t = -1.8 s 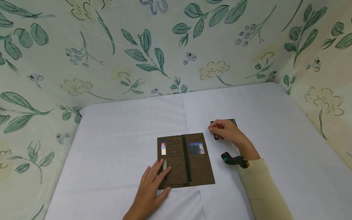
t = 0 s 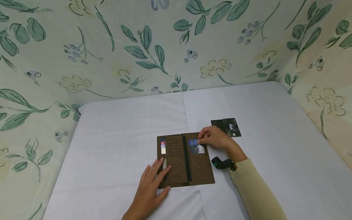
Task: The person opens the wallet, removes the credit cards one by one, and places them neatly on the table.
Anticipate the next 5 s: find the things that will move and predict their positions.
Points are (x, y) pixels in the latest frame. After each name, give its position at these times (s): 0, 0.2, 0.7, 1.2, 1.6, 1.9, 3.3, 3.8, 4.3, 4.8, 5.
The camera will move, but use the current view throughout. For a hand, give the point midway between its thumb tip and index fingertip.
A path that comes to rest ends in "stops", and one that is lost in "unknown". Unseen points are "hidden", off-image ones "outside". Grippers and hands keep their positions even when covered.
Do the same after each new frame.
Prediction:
blue card: (195, 143) (195, 143) (195, 143) (196, 142) (196, 141) (197, 141) (197, 141) (196, 139) (197, 140) (196, 138) (198, 134)
right hand: (201, 141) (201, 140) (201, 141) (202, 138) (202, 139) (202, 140) (204, 140) (203, 135) (204, 136) (203, 134) (206, 127)

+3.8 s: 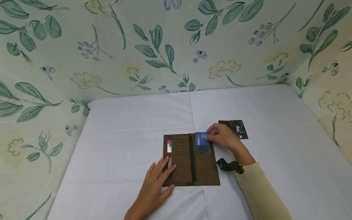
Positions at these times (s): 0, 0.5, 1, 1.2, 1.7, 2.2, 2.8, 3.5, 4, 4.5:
blue card: (202, 139) (203, 140) (202, 139) (204, 135) (225, 127) (245, 126) (255, 128) (252, 128) stops
right hand: (210, 136) (211, 137) (210, 134) (212, 128) (230, 117) (254, 114) (266, 117) (264, 120) stops

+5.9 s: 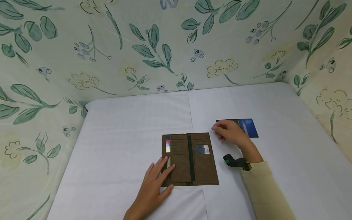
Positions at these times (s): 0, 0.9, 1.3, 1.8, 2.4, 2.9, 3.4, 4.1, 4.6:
right hand: (216, 129) (207, 144) (207, 145) (206, 143) (207, 143) (207, 143) (208, 140) (209, 136) (210, 135)

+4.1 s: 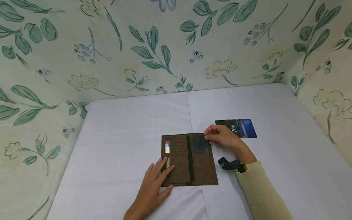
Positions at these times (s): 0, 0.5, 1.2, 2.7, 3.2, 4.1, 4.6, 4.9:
glossy black card: (201, 144) (200, 143) (200, 144) (237, 125) (252, 123) (264, 127) stops
right hand: (207, 137) (209, 135) (208, 138) (246, 116) (262, 114) (274, 118) stops

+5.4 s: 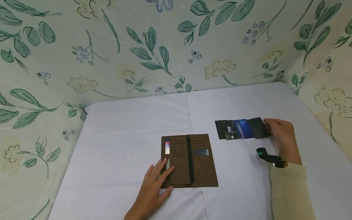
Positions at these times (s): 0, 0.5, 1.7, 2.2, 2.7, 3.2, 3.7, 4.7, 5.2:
black VIP card: (230, 130) (226, 130) (226, 130) (226, 130) (221, 132) (216, 134) stops
right hand: (271, 119) (268, 121) (258, 118) (235, 119) (216, 127) (206, 145) (205, 151) stops

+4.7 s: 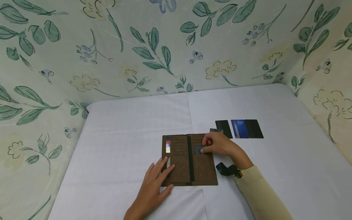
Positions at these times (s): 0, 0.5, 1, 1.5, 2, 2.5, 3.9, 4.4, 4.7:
black VIP card: (217, 132) (217, 132) (217, 132) (217, 132) (217, 132) hidden (212, 124) (212, 124) (207, 123)
glossy dark gray card: (201, 150) (201, 149) (201, 149) (201, 148) (203, 148) (203, 148) (200, 141) stops
right hand: (206, 149) (205, 148) (205, 148) (207, 147) (209, 147) (209, 144) (205, 136) stops

